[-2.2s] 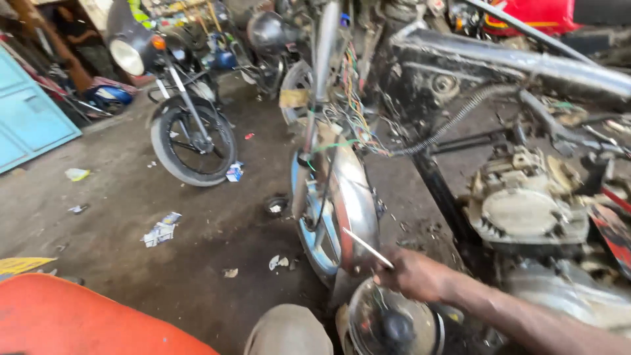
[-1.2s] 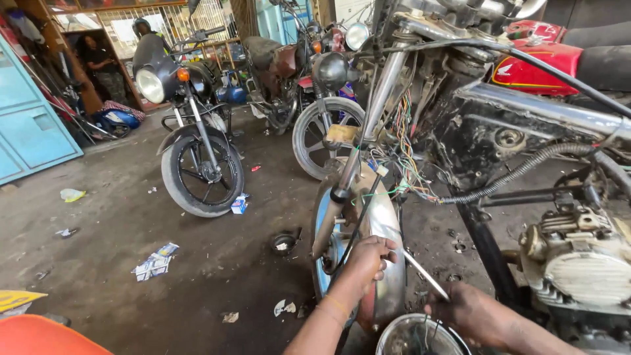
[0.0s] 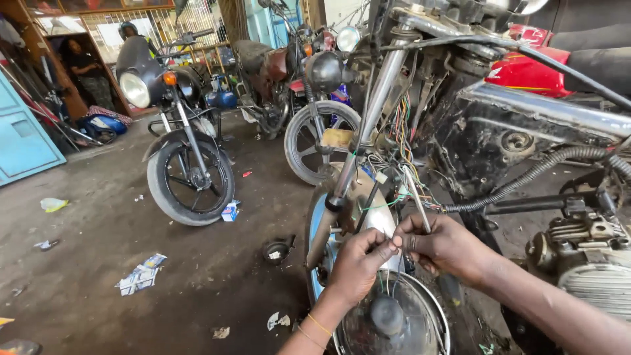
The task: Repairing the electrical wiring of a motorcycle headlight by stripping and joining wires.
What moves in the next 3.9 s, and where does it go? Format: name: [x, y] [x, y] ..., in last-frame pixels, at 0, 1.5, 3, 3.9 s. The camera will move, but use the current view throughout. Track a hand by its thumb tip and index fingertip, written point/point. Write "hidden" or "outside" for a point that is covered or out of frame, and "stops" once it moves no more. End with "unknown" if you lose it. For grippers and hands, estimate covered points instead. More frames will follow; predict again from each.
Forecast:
round chrome-rimmed headlight with wire leads: [392, 318] [397, 305] [419, 335] [413, 332]
screwdriver with dark handle: [420, 209] [436, 208] [427, 220] [470, 199]
left hand: [398, 241]/[386, 254] [398, 246]/[389, 249] [394, 269]/[391, 289] [402, 263]/[403, 277]
right hand: [395, 239]/[399, 244] [411, 212]/[407, 234] [403, 238]/[419, 277] [434, 207]/[431, 233]

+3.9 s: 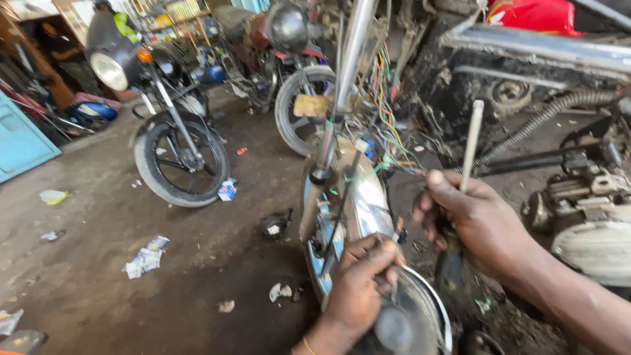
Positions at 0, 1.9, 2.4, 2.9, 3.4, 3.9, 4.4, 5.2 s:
round chrome-rimmed headlight with wire leads: [404, 320] [394, 302] [375, 327] [390, 313] [397, 323] [405, 333] [401, 325] [381, 326]
left hand: [392, 246]/[393, 260] [373, 264]/[376, 283] [387, 266]/[381, 277] [387, 285]/[385, 274] [400, 304]/[386, 294] [402, 318]/[401, 319] [400, 299]/[404, 295] [380, 279]/[386, 303]

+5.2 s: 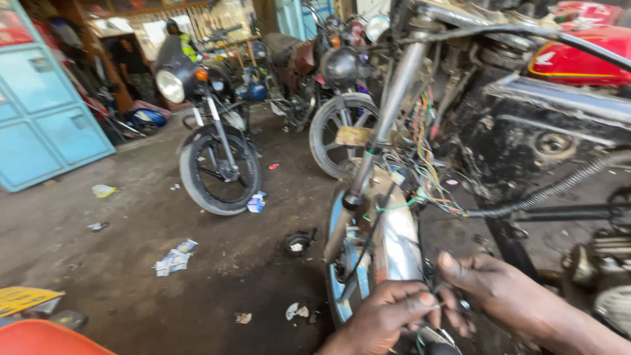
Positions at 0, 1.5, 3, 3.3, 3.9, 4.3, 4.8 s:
round chrome-rimmed headlight with wire leads: [432, 344] [439, 349] outside [443, 351] [414, 341] [412, 333] [442, 338]
left hand: [434, 298]/[438, 323] [430, 290]/[429, 297] [448, 299]/[441, 316] [413, 284]/[409, 306] [389, 269]/[388, 291] [395, 265]/[403, 289] [424, 275]/[428, 292]
right hand: [439, 258]/[446, 322] [430, 288]/[441, 317] [452, 211]/[448, 248] [439, 255]/[447, 272] [435, 307]/[431, 302] [427, 282]/[417, 288] [430, 276]/[417, 276]

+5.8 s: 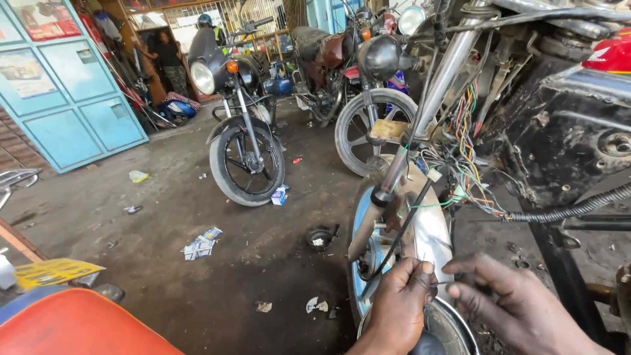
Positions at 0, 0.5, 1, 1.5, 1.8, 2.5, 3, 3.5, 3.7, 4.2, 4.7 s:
round chrome-rimmed headlight with wire leads: [440, 334] [458, 328] [464, 331] [471, 332] [466, 331] [458, 329] [458, 333] [457, 336] [457, 336] [463, 345] [470, 351]
left hand: [431, 265]/[432, 286] [445, 272]/[440, 295] [456, 279]/[448, 301] [464, 285]/[457, 295] [450, 275]/[446, 296] [436, 268]/[438, 283] [436, 270]/[437, 285] [435, 270]/[436, 285] [435, 270]/[437, 286] [452, 281]/[444, 300] [454, 276]/[446, 301]
right hand: [455, 294]/[443, 277] [459, 292]/[453, 286] [461, 267]/[484, 304] [460, 266]/[487, 307] [461, 275]/[479, 310] [453, 293]/[466, 309] [456, 292]/[455, 298] [458, 289]/[452, 296] [454, 290]/[450, 295] [450, 291]/[450, 297] [455, 273]/[473, 305]

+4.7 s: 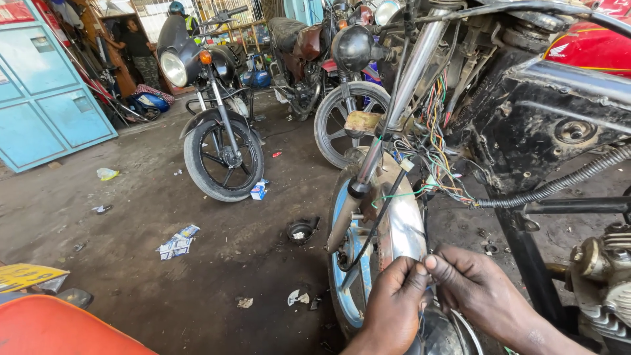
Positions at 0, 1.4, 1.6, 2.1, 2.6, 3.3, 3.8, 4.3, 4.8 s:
round chrome-rimmed headlight with wire leads: [441, 335] [415, 313] [420, 311] [434, 317] [420, 322] [417, 315] [430, 323] [441, 324] [433, 327]
green harness wire: [402, 194] [402, 194] [401, 192] [454, 152] [456, 137] [418, 176] stops
left hand: [426, 264]/[419, 289] [403, 214]/[403, 225] [413, 214]/[415, 212] [420, 219]/[429, 216] [412, 227]/[409, 235] [423, 230]/[419, 237] [417, 231]/[412, 227] [417, 235]/[421, 230] [414, 229]/[419, 225]
right hand: [427, 261]/[444, 291] [448, 213]/[449, 209] [453, 213]/[454, 212] [498, 195]/[494, 204] [493, 182]/[492, 187] [423, 243]/[418, 253] [420, 251]/[413, 259] [431, 249]/[429, 261] [431, 256]/[427, 267]

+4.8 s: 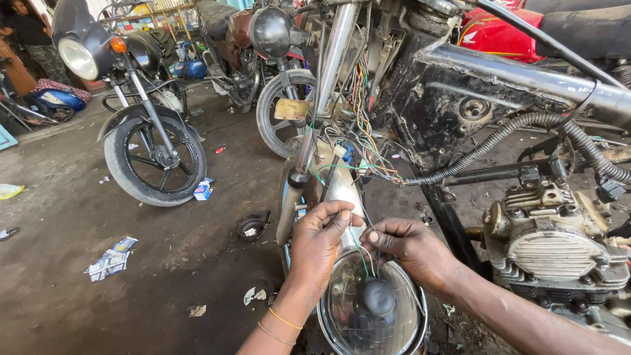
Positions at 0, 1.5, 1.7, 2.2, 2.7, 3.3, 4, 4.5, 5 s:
round chrome-rimmed headlight with wire leads: [373, 305] [400, 303] [413, 305] [405, 294] [396, 351] outside outside stops
orange-handled pliers: hidden hidden hidden hidden hidden outside outside outside [393, 278]
red harness wire: hidden hidden hidden [378, 181] [385, 170] [374, 180] [375, 181] [379, 179] [379, 176]
left hand: [349, 214]/[354, 209] [372, 225]/[373, 232] [354, 204]/[355, 200] [356, 192]/[354, 187] [364, 173]/[365, 170] [368, 193]/[365, 190] [369, 189]/[362, 185] [366, 184]/[365, 180] [363, 177]/[369, 179]
right hand: [366, 237]/[364, 248] [371, 223]/[382, 245] [378, 217]/[391, 235] [389, 205]/[380, 216] [355, 286]/[358, 305] outside outside outside [441, 272]/[430, 277]

